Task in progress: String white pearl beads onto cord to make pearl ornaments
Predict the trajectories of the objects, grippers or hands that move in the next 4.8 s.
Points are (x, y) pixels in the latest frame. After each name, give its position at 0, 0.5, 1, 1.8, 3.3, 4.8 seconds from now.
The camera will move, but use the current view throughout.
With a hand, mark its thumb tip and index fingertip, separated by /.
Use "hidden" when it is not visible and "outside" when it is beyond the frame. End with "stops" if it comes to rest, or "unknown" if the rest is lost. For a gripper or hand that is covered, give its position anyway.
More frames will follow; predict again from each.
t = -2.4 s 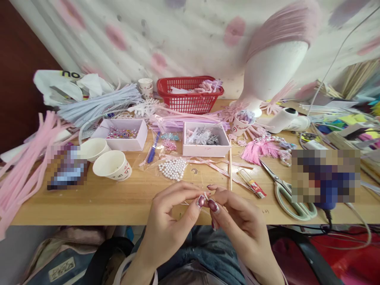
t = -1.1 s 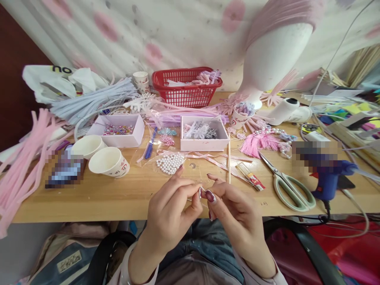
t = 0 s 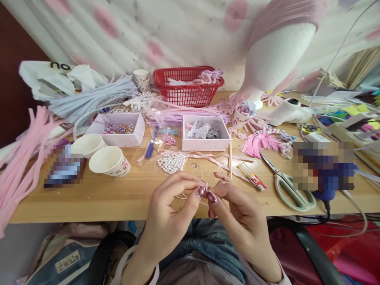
thin pale pink cord: (205, 188) (205, 189) (206, 190) (207, 199) (163, 169) (200, 180)
left hand: (199, 189)/(206, 194) (197, 191)/(205, 193) (198, 191)/(205, 194) (209, 194)/(214, 197) (93, 150)/(103, 167) (200, 185)/(200, 179)
right hand: (211, 197)/(208, 211) (209, 198)/(207, 211) (209, 198)/(208, 213) (225, 181)/(223, 184) (220, 173)/(219, 188) (200, 190)/(196, 195)

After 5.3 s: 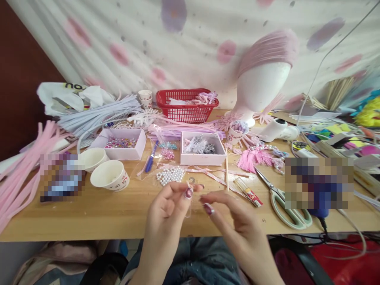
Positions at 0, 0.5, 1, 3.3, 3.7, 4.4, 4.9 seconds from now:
thin pale pink cord: (190, 194) (190, 192) (180, 196) (181, 199) (194, 195) (186, 204) (198, 207)
left hand: (191, 188)/(191, 192) (194, 196)/(189, 197) (180, 187)/(178, 189) (184, 170)/(182, 170) (244, 225)/(249, 233) (189, 171)/(187, 170) (204, 202)/(202, 207)
right hand: (208, 207)/(203, 203) (276, 200)/(273, 195) (323, 232)/(273, 201) (334, 195)/(269, 184) (321, 177)/(253, 164) (260, 193)/(250, 184) (201, 197)/(194, 187)

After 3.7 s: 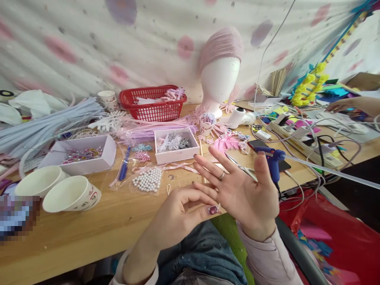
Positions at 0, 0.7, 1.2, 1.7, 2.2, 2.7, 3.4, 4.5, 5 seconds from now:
thin pale pink cord: (169, 191) (160, 202) (171, 201) (160, 210) (144, 195) (169, 196) (152, 188) (159, 203) (160, 204)
left hand: (215, 206)/(219, 211) (158, 169)/(158, 168) (171, 196)/(173, 201) (149, 177)/(151, 174) (126, 175)/(126, 177) (166, 182)/(170, 184) (147, 177)/(149, 176) (154, 186)/(157, 185) (158, 186)/(158, 186)
right hand: (263, 150)/(214, 150) (226, 174)/(218, 168) (177, 191)/(169, 183) (220, 163)/(221, 165) (233, 148)/(236, 136) (171, 192)/(172, 191) (223, 145)/(226, 143) unknown

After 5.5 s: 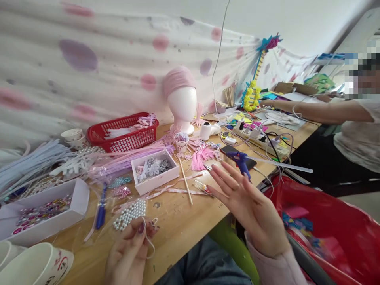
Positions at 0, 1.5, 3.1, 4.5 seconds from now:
thin pale pink cord: (150, 241) (165, 224) (152, 223) (155, 229)
scissors with pale green handles: hidden (213, 203) (202, 228) (200, 245)
left hand: (143, 229)/(142, 227) (160, 228)/(166, 231) (144, 221)/(149, 227) (149, 231)/(153, 229)
right hand: (250, 177)/(231, 166) (214, 211)/(211, 213) (195, 254)/(207, 236) (196, 266)/(213, 253)

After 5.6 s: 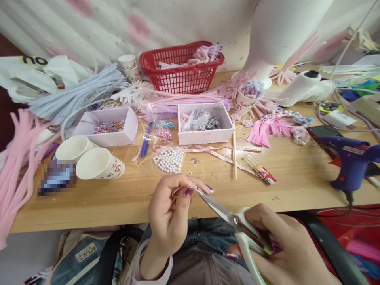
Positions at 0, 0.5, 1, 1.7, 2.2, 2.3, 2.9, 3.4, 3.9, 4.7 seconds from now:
thin pale pink cord: (193, 188) (195, 187) (196, 188) (213, 191) (212, 188) (211, 188) (200, 186) stops
scissors with pale green handles: (237, 224) (239, 223) (242, 219) (260, 184) (255, 180) (254, 180) (245, 218) stops
left hand: (188, 185)/(191, 190) (190, 185)/(195, 189) (187, 184)/(192, 187) (205, 186)/(207, 194) (206, 187)/(211, 190) (204, 185)/(208, 192) (194, 182)/(196, 188) stops
right hand: (232, 236)/(253, 244) (230, 236)/(255, 242) (235, 232)/(258, 238) (219, 197)/(241, 192) (216, 195)/(238, 186) (216, 195)/(237, 186) (232, 231)/(260, 233) (233, 228)/(265, 237) (235, 224)/(266, 236) (235, 225)/(266, 237)

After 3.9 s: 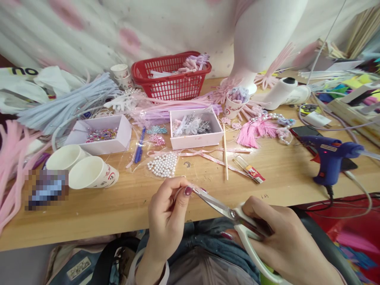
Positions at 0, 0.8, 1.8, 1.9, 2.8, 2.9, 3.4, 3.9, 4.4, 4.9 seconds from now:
thin pale pink cord: (193, 189) (194, 189) (193, 185) (192, 183) (199, 188) (200, 188) (199, 188) (197, 190) (196, 186) (195, 184)
scissors with pale green handles: (235, 216) (235, 217) (269, 191) (270, 189) (275, 176) stops
left hand: (188, 185)/(191, 190) (188, 185)/(191, 190) (186, 182)/(188, 186) (186, 180)/(186, 184) (197, 186)/(199, 191) (198, 187)/(200, 193) (200, 188)/(202, 199) (200, 188)/(199, 201) (194, 185)/(193, 199) (195, 187)/(197, 195)
right hand: (227, 224)/(256, 233) (227, 225)/(256, 234) (251, 205)/(271, 213) unknown

